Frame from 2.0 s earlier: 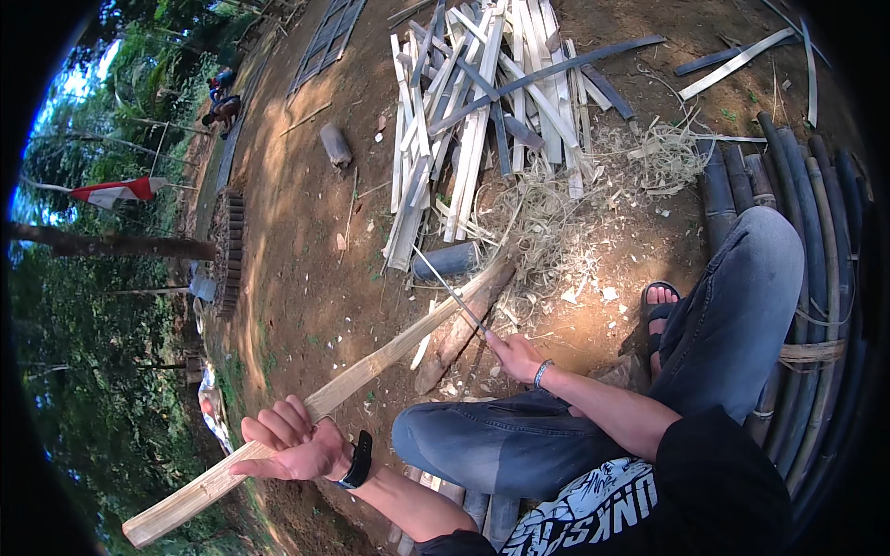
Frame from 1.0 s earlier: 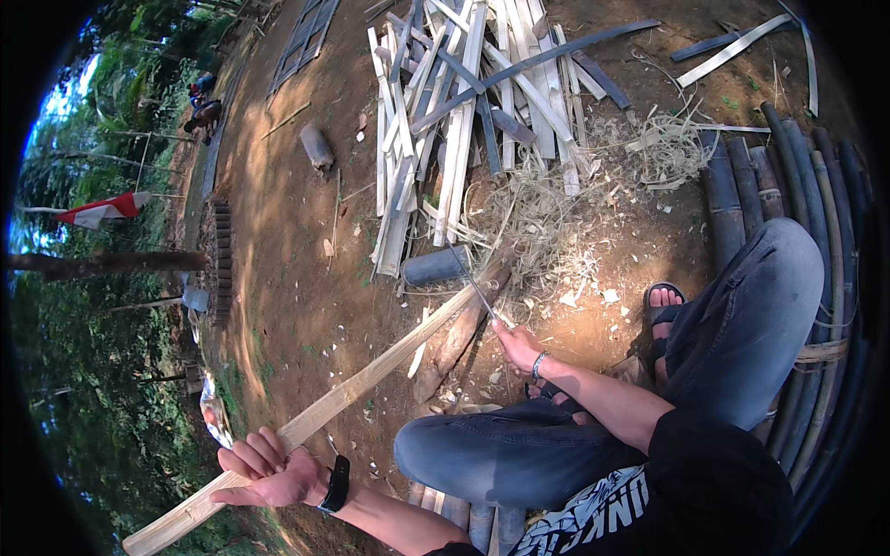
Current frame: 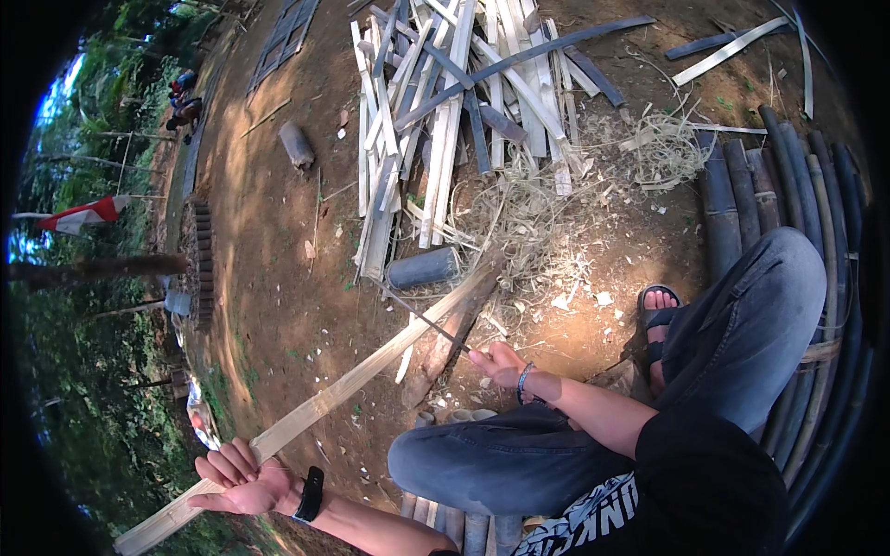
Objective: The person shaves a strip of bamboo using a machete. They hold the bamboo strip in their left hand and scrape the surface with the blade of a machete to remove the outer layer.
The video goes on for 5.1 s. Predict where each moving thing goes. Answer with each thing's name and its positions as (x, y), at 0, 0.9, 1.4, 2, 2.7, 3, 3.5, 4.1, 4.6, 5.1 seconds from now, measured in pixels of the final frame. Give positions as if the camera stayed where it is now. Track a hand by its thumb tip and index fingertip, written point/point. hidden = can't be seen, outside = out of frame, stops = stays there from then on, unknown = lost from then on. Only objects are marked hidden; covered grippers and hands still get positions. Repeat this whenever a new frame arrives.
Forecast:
long pale bamboo strip: (321, 403) (309, 417) (310, 414) (310, 415) (316, 392) (313, 401) (277, 424) (251, 520) (232, 527) (232, 525)
machete: (434, 325) (440, 301) (442, 307) (396, 339) (432, 316) (438, 305) (333, 357) (386, 380) (413, 378) (416, 365)
left hand: (191, 501)/(228, 485) (190, 506)/(216, 472) (189, 505)/(229, 489) (191, 500)/(231, 485) (180, 489)/(222, 475) (183, 491)/(223, 478) (181, 497)/(220, 476) (219, 536)/(264, 509) (208, 533)/(259, 506) (201, 535)/(257, 502)
right hand: (468, 355)/(497, 372) (466, 350)/(495, 375) (471, 351)/(495, 381) (447, 377)/(478, 396) (472, 352)/(495, 372) (478, 332)/(500, 357) (405, 404)/(436, 417) (443, 429)/(478, 429) (456, 435)/(491, 439) (467, 425)/(506, 432)

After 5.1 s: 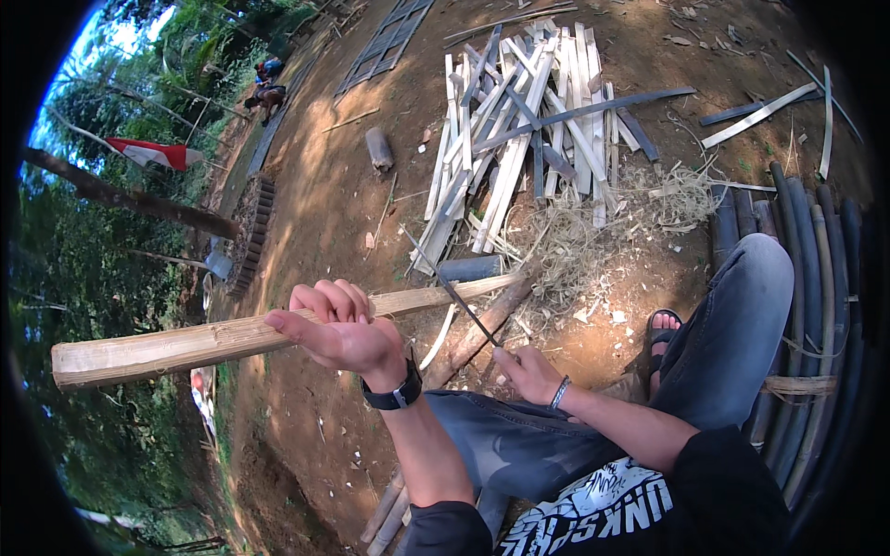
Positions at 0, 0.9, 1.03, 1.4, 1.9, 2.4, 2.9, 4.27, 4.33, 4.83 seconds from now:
long pale bamboo strip: (289, 328) (356, 305) (365, 302) (371, 293) (365, 292) (366, 289) (360, 292) (317, 92) (315, 104) (305, 209)
machete: (460, 300) (462, 300) (430, 319) (477, 286) (442, 286) (497, 275) (454, 286) hidden hidden hidden
left hand: (259, 320)/(321, 322) (246, 311)/(309, 317) (249, 310)/(310, 316) (246, 305)/(308, 314) (241, 308)/(299, 313) (233, 302)/(288, 309) (225, 299)/(277, 304) (315, 84)/(345, 97) (316, 81)/(344, 97) (291, 68)/(318, 84)
right hand: (489, 355)/(517, 383) (494, 346)/(520, 376) (484, 358)/(508, 386) (492, 340)/(513, 370) (481, 331)/(499, 366) (502, 321)/(520, 351) (489, 322)/(508, 350) (593, 332)/(603, 329) (597, 334)/(607, 331) (599, 330)/(612, 310)

